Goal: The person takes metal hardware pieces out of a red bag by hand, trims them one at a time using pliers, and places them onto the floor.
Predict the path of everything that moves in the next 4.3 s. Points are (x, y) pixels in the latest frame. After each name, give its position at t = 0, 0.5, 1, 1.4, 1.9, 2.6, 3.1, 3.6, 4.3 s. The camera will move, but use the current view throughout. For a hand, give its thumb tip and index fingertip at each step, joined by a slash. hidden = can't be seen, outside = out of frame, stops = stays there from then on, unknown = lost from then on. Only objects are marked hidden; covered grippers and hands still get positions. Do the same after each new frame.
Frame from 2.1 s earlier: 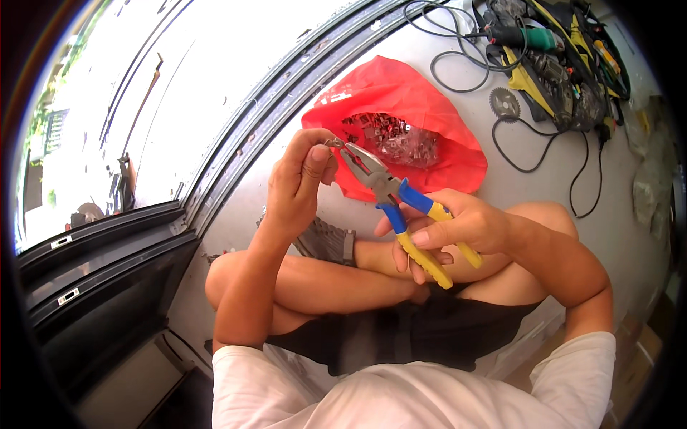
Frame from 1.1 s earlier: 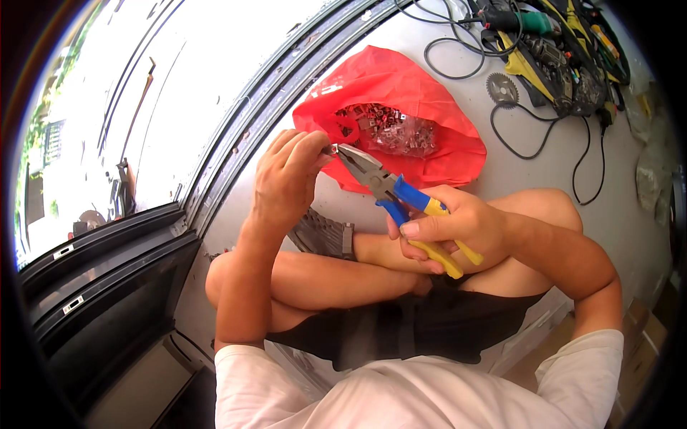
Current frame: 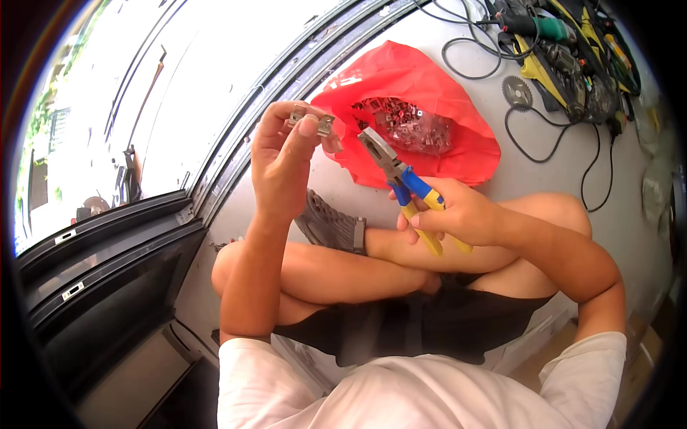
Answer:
blue and yellow pliers: (400, 177) (405, 165) (403, 160) (406, 165) (405, 154) (399, 157) (402, 159) (391, 171) (408, 141)
small metal clip: (311, 121) (330, 134) (344, 146) (345, 145) (348, 132) (344, 139) (347, 144) (323, 162) (340, 143)
left hand: (301, 120)/(310, 111) (337, 139)/(324, 124) (352, 146)/(341, 136) (352, 148)/(339, 141) (346, 145)/(341, 138) (355, 144)/(343, 141) (358, 151)/(341, 149) (347, 145)/(330, 160) (330, 122)/(357, 150)
right hand: (410, 220)/(397, 206) (424, 196)/(421, 158) (426, 190)/(418, 140) (427, 191)/(419, 143) (427, 184)/(419, 136) (417, 182)/(416, 156) (422, 182)/(420, 154) (413, 197)/(409, 171) (437, 156)/(431, 129)

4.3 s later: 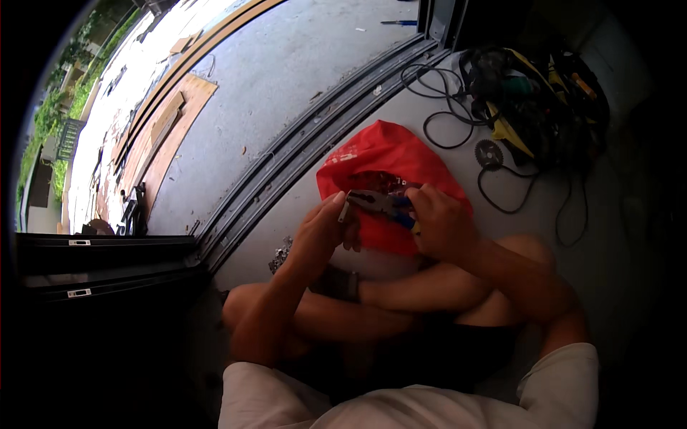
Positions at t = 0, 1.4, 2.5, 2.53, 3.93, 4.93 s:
blue and yellow pliers: (394, 208) (386, 237) (412, 178) (411, 179) (433, 156) (397, 192)
left hand: (338, 192)/(356, 214) (341, 232)/(340, 225) (287, 223)/(285, 221) (287, 230)/(286, 228) (384, 180)/(385, 178) (345, 192)/(343, 186)
right hand: (417, 218)/(411, 198) (401, 255)/(398, 225) (415, 206)/(421, 204) (413, 208)/(420, 205) (426, 184)/(422, 178) (409, 215)/(408, 194)

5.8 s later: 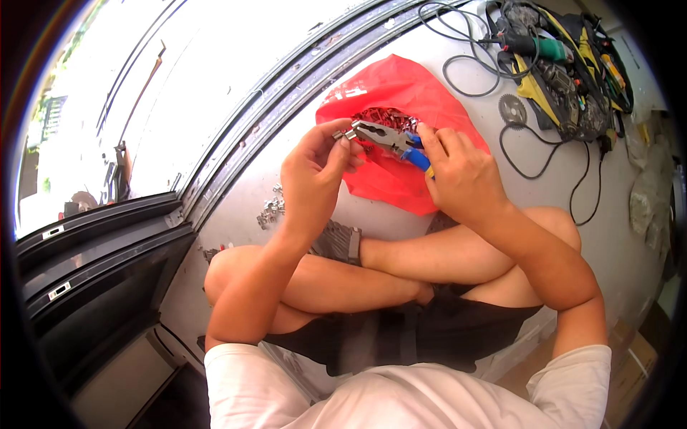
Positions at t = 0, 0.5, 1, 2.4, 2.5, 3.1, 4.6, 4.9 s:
blue and yellow pliers: (406, 147) (404, 164) (402, 155) (405, 153) (405, 154) (405, 150) (416, 165) (411, 158)
small metal clip: (347, 134) (356, 152) (348, 141) (349, 142) (350, 143) (345, 140) (353, 156) (347, 146)
left hand: (346, 141)/(352, 126) (354, 160)/(359, 146) (348, 141)/(346, 137) (346, 146)/(351, 142) (346, 147)/(351, 142) (341, 145)/(349, 141) (350, 166)/(351, 156) (342, 153)/(344, 142)
right hand: (432, 169)/(427, 129) (427, 184)/(433, 161) (423, 176)/(427, 150) (435, 168)/(433, 141) (436, 167)/(434, 140) (431, 162)/(433, 133) (445, 167)/(441, 140) (435, 177)/(432, 146)

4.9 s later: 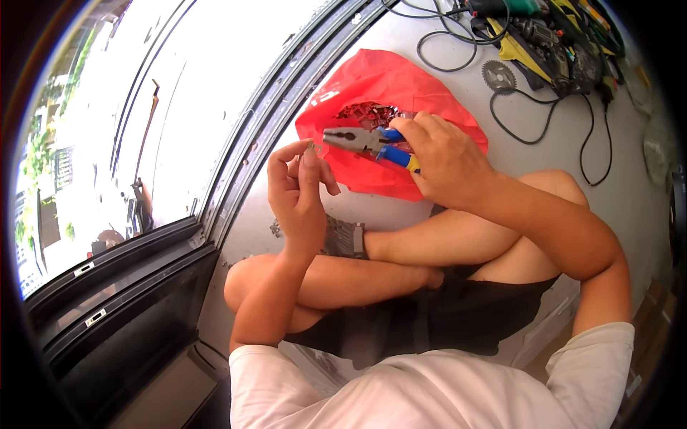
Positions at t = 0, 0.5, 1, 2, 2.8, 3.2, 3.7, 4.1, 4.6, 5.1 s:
blue and yellow pliers: (382, 145) (380, 174) (376, 178) (375, 192) (375, 193) (376, 191) (387, 193) (391, 197) (397, 151) (385, 198)
small metal clip: (315, 148) (317, 145) (320, 149) (321, 156) (320, 156) (326, 159) (335, 158) (334, 162) (266, 153) (321, 160)
left hand: (310, 155)/(312, 145) (305, 147)/(313, 141) (311, 154)/(314, 143) (312, 165)/(313, 153) (312, 168)/(309, 153) (320, 171)/(316, 156) (331, 169)/(330, 155) (329, 174)/(333, 152) (257, 166)/(253, 151) (315, 168)/(307, 154)
right hand: (412, 158)/(400, 129) (409, 214)/(381, 207) (407, 213)/(377, 216) (410, 233)/(372, 234) (410, 237)/(375, 235) (412, 237)/(378, 235) (412, 242)/(394, 236) (414, 242)/(399, 236) (416, 201)/(391, 186) (418, 242)/(383, 231)

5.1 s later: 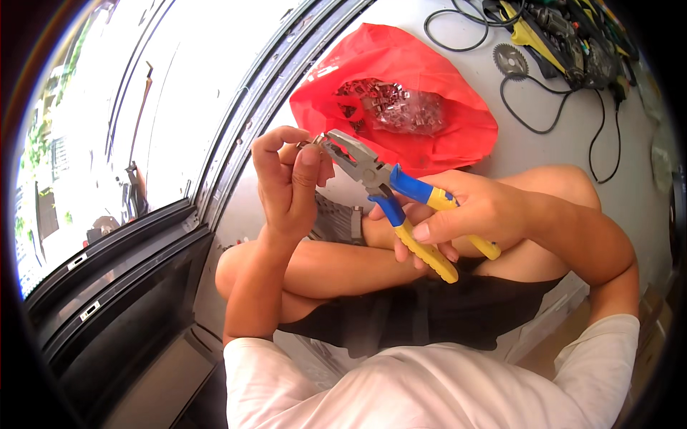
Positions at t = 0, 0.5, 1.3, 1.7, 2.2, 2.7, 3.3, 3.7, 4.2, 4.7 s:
blue and yellow pliers: (386, 186) (389, 185) (399, 199) (402, 201) (394, 194) (389, 186) (389, 185) (388, 183) (406, 138) (389, 154)
small metal clip: (315, 142) (326, 146) (336, 159) (334, 166) (329, 160) (320, 151) (318, 146) (324, 142) (307, 120) (307, 117)
left hand: (308, 150)/(299, 135) (320, 155)/(313, 144) (328, 172)/(334, 153) (329, 178)/(334, 172) (324, 170)/(322, 158) (324, 161)/(308, 145) (324, 155)/(306, 136) (324, 151)/(309, 124) (315, 127)/(307, 98) (305, 125)/(313, 102)
right hand: (421, 237)/(383, 221) (420, 238)/(395, 221) (423, 257)/(406, 243) (427, 249)/(418, 241) (420, 250)/(393, 226) (420, 248)/(384, 225) (417, 249)/(383, 229) (402, 236)/(383, 218) (416, 180)/(417, 163) (407, 206)/(388, 182)

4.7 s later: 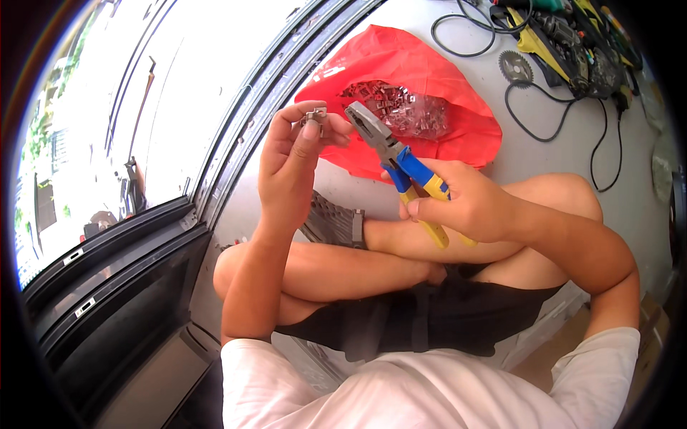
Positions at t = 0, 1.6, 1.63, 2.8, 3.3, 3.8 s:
blue and yellow pliers: (396, 158) (396, 186) (396, 187) (398, 168) (407, 139) (405, 145)
small metal clip: (315, 117) (331, 134) (333, 135) (334, 119) (329, 125) (328, 125)
left hand: (313, 124)/(322, 102) (331, 139)/(337, 116) (331, 139)/(336, 116) (313, 134)/(339, 116) (325, 133)/(326, 136) (323, 133)/(345, 121)
right hand: (413, 211)/(394, 186) (411, 243)/(393, 230) (411, 243)/(393, 231) (409, 220)/(391, 214) (408, 184)/(409, 171) (404, 185)/(406, 172)

